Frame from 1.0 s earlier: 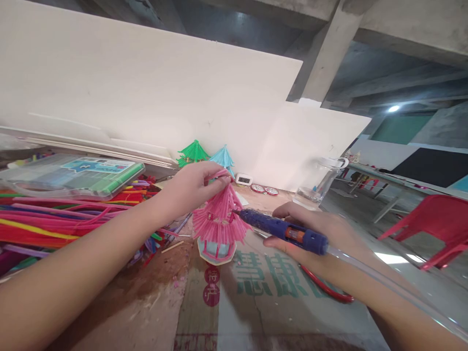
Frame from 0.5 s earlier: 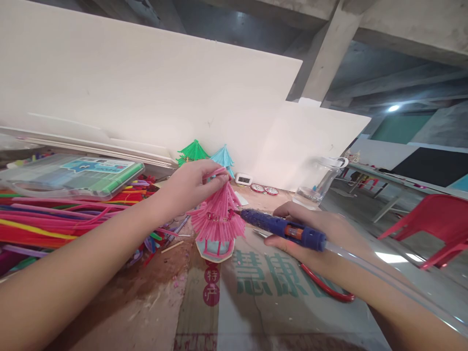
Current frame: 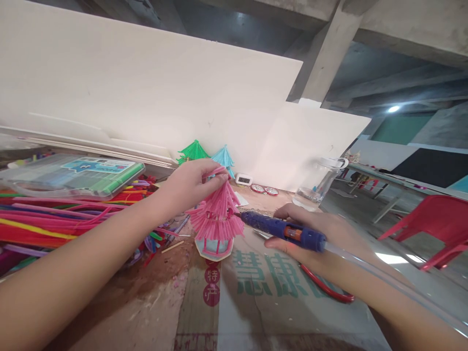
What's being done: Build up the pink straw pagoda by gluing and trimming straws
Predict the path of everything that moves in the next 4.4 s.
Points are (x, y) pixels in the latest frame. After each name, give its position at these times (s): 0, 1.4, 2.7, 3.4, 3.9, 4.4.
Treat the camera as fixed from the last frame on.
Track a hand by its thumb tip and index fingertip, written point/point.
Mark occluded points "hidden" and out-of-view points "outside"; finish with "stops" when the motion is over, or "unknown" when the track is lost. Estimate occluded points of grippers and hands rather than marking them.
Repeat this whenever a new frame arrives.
pink straw pagoda: (216, 220) (218, 218) (222, 214) stops
blue hot glue gun: (285, 230) hidden (258, 189) stops
pink straw: hidden hidden hidden (248, 206) (264, 249) (248, 259)
left hand: (226, 175)/(219, 186) (226, 174)/(223, 184) (241, 144)/(234, 154) (245, 160)/(245, 170) (231, 158)/(226, 164) (232, 173)/(231, 176)

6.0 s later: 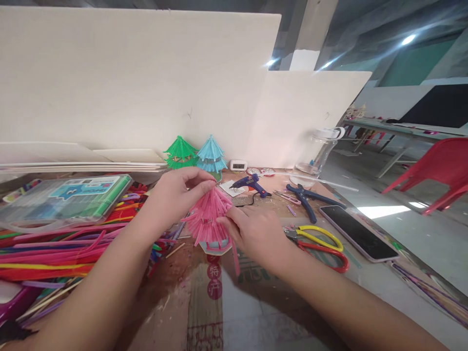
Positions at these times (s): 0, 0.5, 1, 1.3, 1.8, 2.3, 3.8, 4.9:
pink straw: (233, 244) (231, 247) (235, 238) (239, 230) (231, 237) (237, 241) (233, 235) (221, 239)
left hand: (214, 182)/(214, 186) (212, 180)/(211, 184) (211, 180)/(210, 184) (210, 180)/(210, 184) (216, 181)/(216, 182) (217, 182)/(218, 184) (221, 202)/(220, 187) (206, 172)/(204, 179)
right hand: (221, 217)/(231, 225) (221, 225)/(234, 235) (224, 219)/(235, 230) (227, 216)/(234, 226) (228, 211)/(236, 224) (225, 213)/(241, 228) (224, 224)/(233, 232) (262, 192)/(272, 205)

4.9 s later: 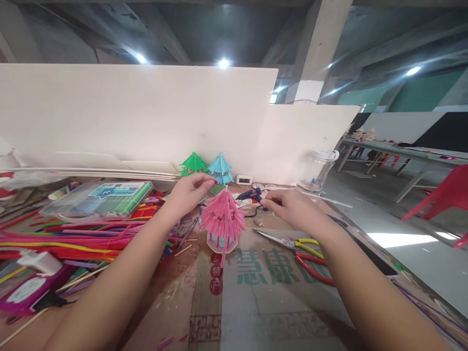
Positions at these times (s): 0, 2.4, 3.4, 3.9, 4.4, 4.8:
pink straw pagoda: (223, 220) (223, 216) (231, 219) (235, 220) (233, 218) (230, 216)
red and yellow handled scissors: (296, 249) (292, 249) (288, 253) (286, 253) (284, 251) (280, 248)
pink straw: (225, 239) (221, 242) (226, 248) (229, 251) (227, 251) (206, 326)
left hand: (216, 180)/(214, 187) (210, 239)/(214, 219) (216, 238)/(218, 219) (218, 239)/(220, 221) (219, 239)/(219, 224) (214, 242)/(217, 225)
right hand: (261, 200)/(270, 212) (287, 261)/(280, 252) (279, 264)/(278, 259) (276, 263)/(277, 260) (274, 263)/(273, 258) (279, 267)/(272, 259)

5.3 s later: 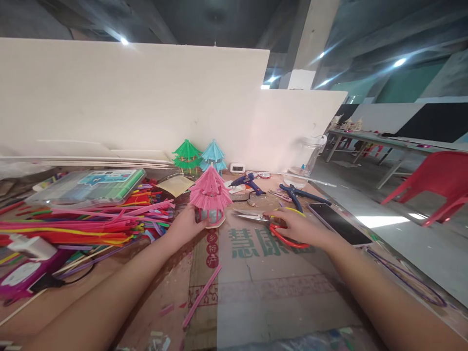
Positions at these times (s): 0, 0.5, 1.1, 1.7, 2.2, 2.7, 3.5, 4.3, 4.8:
red and yellow handled scissors: (272, 222) (263, 220) stops
pink straw: (202, 295) (202, 295) (229, 257) (232, 244) (233, 241) (233, 242) (227, 288) hidden hidden
left hand: (208, 218)/(204, 210) (208, 220)/(207, 210) (200, 225)/(201, 229) (197, 176)/(197, 177) (208, 168)/(208, 173) (208, 170)/(209, 172) (207, 165)/(206, 171) (206, 159)/(205, 168) (206, 159)/(204, 162)
right hand: (274, 228)/(263, 216) (231, 269)/(220, 254) (223, 233)/(222, 235) (223, 221)/(226, 227) (224, 219)/(225, 226) (223, 219)/(224, 228) (226, 295)/(220, 271) (202, 172)/(208, 179) (257, 187)/(263, 185)

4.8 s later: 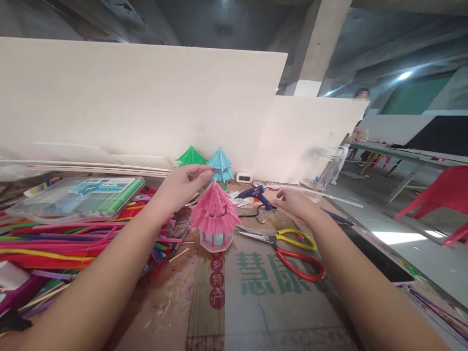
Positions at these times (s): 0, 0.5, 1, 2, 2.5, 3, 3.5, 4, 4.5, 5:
blue hot glue gun: (255, 193) (254, 196) (282, 171) (250, 203) stops
left hand: (214, 171)/(212, 173) (220, 181)/(218, 185) (216, 179)/(213, 187) stops
right hand: (269, 201)/(275, 200) (262, 205)/(257, 199) (270, 175)/(273, 188) (236, 218)/(239, 210) (236, 219)/(241, 211) (236, 218)/(243, 210) (236, 219)/(245, 210) (237, 219)/(248, 213) (237, 220)/(250, 213) (236, 219)/(245, 210)

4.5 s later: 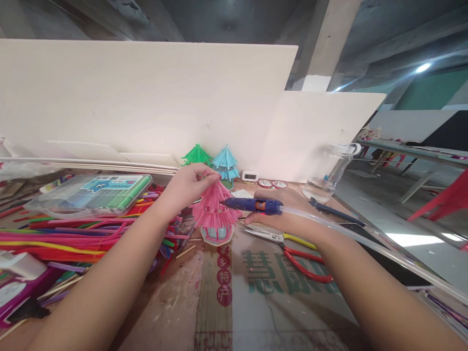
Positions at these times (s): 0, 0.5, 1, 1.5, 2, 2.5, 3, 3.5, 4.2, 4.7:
right hand: (245, 217)/(257, 211) (244, 216)/(252, 207) (245, 217)/(254, 209) (244, 216)/(246, 201) (243, 215)/(250, 202) (242, 213)/(250, 202) (244, 215)/(252, 204) (244, 217)/(253, 208) stops

